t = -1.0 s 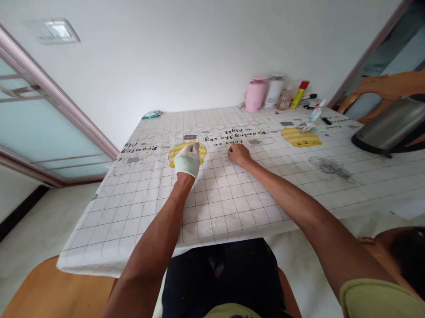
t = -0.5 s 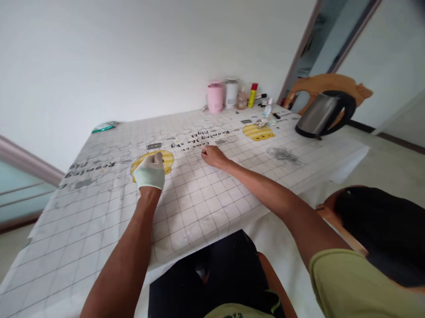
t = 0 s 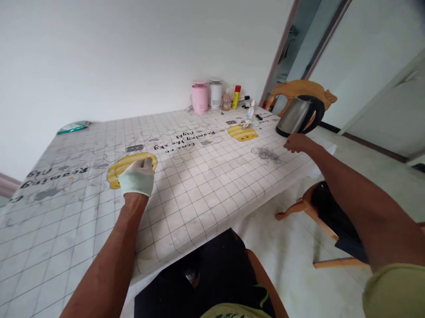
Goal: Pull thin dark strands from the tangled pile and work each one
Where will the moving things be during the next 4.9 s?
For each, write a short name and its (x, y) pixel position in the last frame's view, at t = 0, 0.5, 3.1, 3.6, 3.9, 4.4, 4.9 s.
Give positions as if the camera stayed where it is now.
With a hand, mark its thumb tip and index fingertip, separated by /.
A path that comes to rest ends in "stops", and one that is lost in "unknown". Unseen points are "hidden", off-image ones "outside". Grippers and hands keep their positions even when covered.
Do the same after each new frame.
tangled pile of thin dark strands: (267, 154) (267, 154) (265, 148) (266, 150) (264, 150) (254, 156) (249, 156)
left hand: (148, 160)/(153, 169) (150, 160)/(154, 169) (199, 160)/(200, 165) (245, 148)/(246, 142) unknown
right hand: (285, 145)/(287, 147) (274, 151)/(273, 154) (277, 140)/(281, 142) (273, 156)/(270, 155) (267, 161)/(261, 159) (261, 162)/(254, 162) (253, 152)/(251, 152)

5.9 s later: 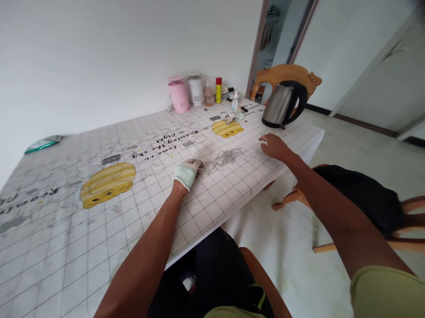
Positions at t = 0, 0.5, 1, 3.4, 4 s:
left hand: (201, 162)/(203, 166) (206, 165)/(208, 171) (208, 166)/(209, 171) (227, 146)/(230, 142) (225, 144)/(228, 140)
right hand: (261, 145)/(257, 141) (246, 155)/(246, 155) (249, 150)/(250, 148) (242, 138)/(246, 140) (241, 144)/(243, 146)

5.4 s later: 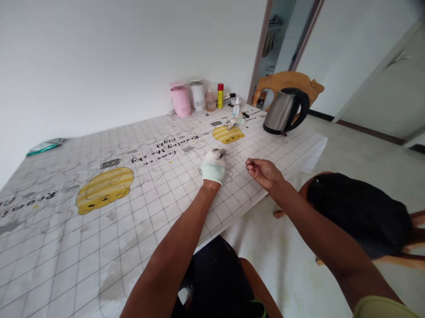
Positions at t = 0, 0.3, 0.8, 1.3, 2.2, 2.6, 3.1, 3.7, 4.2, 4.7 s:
tangled pile of thin dark strands: (229, 168) (234, 169) (241, 166) (225, 168) (214, 172) stops
single thin dark strand: hidden hidden (258, 139) (228, 141) (133, 183) (138, 187) (140, 188) (137, 190) stops
left hand: (224, 154)/(227, 153) (231, 163)/(234, 164) (243, 169)/(244, 165) (223, 180)/(226, 179) (119, 186)/(129, 179) (132, 194)/(144, 196) (128, 192)/(137, 196) (130, 193)/(141, 189) (130, 194)/(140, 200) (134, 193)/(141, 202)
right hand: (247, 160)/(251, 159) (249, 152)/(253, 155) (259, 126)/(264, 132) (225, 136)/(229, 140) (137, 182)/(143, 180) (144, 184)/(148, 183) (140, 175)/(150, 181) (139, 191)/(139, 193) stops

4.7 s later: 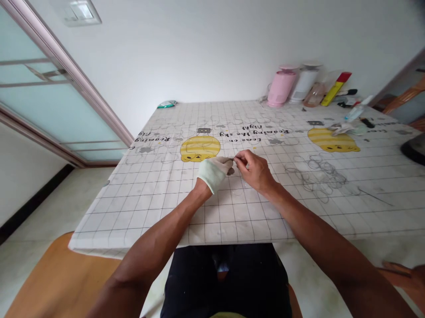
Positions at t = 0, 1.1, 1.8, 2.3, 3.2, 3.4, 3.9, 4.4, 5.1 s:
single thin dark strand: (234, 159) (239, 152) (231, 161) (240, 161) (237, 157) (234, 159) (231, 165) (234, 162) (232, 167)
left hand: (232, 161)/(234, 171) (232, 157)/(235, 158) (230, 153)/(233, 155) (244, 169)/(243, 176) (225, 159)/(225, 165) (226, 156)/(228, 159) (229, 158)/(232, 161) stops
right hand: (236, 160)/(237, 161) (248, 152)/(242, 147) (231, 167)/(232, 170) (240, 154)/(237, 157) (245, 157)/(242, 160) (242, 163)/(239, 166) (235, 169)/(231, 172) (238, 163)/(236, 167) (235, 172)/(235, 178)

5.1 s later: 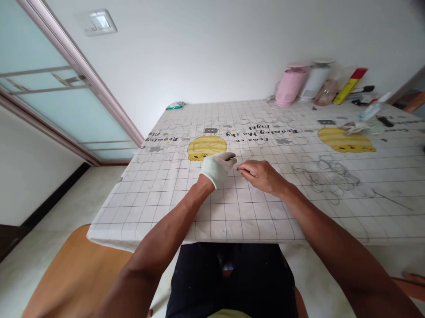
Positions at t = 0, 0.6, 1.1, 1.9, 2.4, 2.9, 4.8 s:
single thin dark strand: (237, 166) (241, 159) (245, 157) (238, 165) (240, 164) (244, 155) (244, 165)
left hand: (235, 159)/(237, 159) (227, 145)/(227, 147) (240, 162)/(241, 164) (235, 157)/(238, 162) (236, 157)/(239, 161) (236, 152)/(236, 160) unknown
right hand: (241, 171)/(240, 177) (245, 162)/(245, 167) (250, 155)/(248, 160) (242, 168)/(243, 172) (243, 165)/(244, 169) (250, 157)/(248, 161) (245, 166)/(244, 168)

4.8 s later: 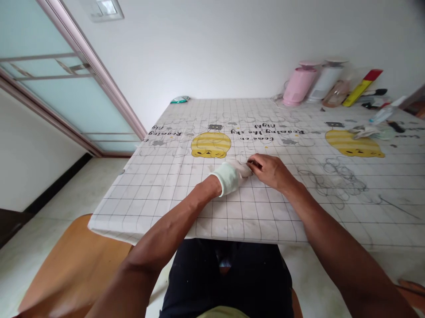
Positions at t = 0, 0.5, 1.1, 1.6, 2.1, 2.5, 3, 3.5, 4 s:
single thin dark strand: (248, 163) (245, 164) (248, 159) (248, 157) (238, 170) (243, 167) (262, 164) (272, 147) (269, 148)
right hand: (249, 165)/(249, 167) (250, 168)/(245, 172) (252, 163)/(246, 164) (254, 161)/(246, 161) (243, 173)/(237, 177) (247, 170)/(241, 172) (267, 162)/(261, 165) (272, 147)/(272, 150) (285, 146)/(280, 146)

